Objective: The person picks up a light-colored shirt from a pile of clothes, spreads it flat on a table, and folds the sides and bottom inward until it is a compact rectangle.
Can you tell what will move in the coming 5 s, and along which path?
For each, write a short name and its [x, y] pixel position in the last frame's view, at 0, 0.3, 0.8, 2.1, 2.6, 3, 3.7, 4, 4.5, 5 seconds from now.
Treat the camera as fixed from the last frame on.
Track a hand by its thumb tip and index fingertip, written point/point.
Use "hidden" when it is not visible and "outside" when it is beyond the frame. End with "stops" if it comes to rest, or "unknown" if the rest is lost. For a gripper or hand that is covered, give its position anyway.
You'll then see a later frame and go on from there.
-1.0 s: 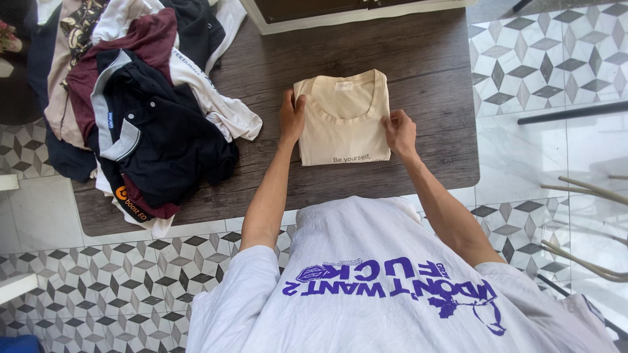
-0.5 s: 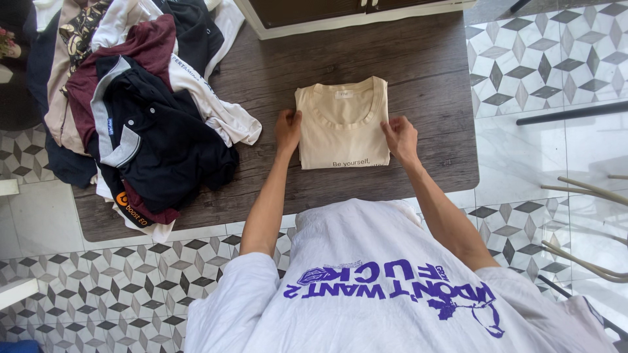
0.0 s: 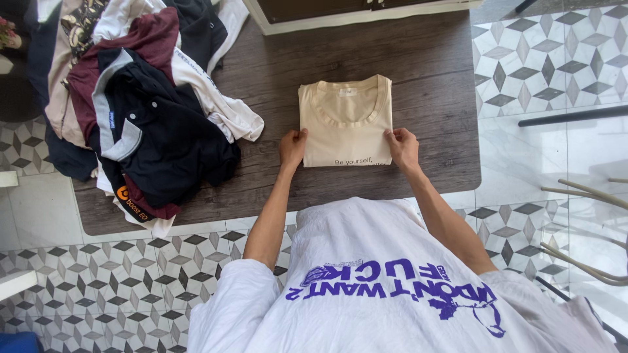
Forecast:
left hand: [306, 132]/[303, 141] [306, 142]/[308, 147] [306, 136]/[305, 143] [300, 96]/[302, 98] [300, 96]/[300, 99] [298, 94]/[298, 98] [378, 88]/[391, 80] [380, 86]/[393, 78] [383, 84]/[382, 81] [298, 100]/[284, 87]
right hand: [386, 131]/[389, 136] [388, 131]/[385, 136] [389, 132]/[390, 135] [387, 84]/[388, 81] [390, 88]/[388, 82] [386, 88]/[387, 82] [387, 94]/[385, 91] [390, 95]/[391, 87] [395, 91]/[394, 92] [374, 105]/[386, 81]

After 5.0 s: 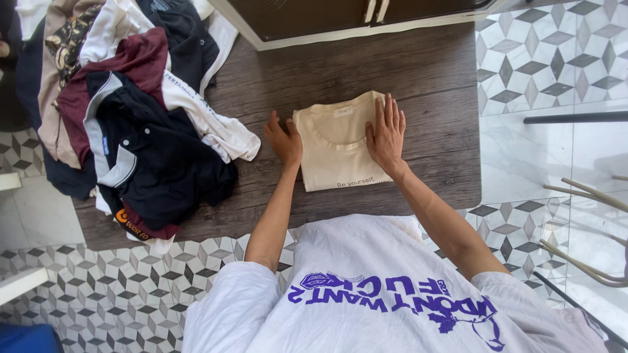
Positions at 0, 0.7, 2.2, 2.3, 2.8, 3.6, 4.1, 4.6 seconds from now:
folded cream T-shirt: [343, 143] [339, 141] [338, 147] [337, 146] [339, 147] [343, 162] stops
left hand: [291, 119]/[275, 106] [290, 110]/[288, 111] [332, 169]/[313, 148] [329, 171]/[310, 149] [336, 176]/[322, 153] [292, 137]/[291, 129] [293, 133]/[292, 130] [301, 129]/[300, 126]
right hand: [369, 122]/[380, 98] [369, 119]/[377, 97] [353, 167]/[354, 144] [355, 169]/[358, 146] [349, 172]/[356, 146] [381, 125]/[384, 107] [380, 119]/[381, 116] [377, 120]/[380, 112]

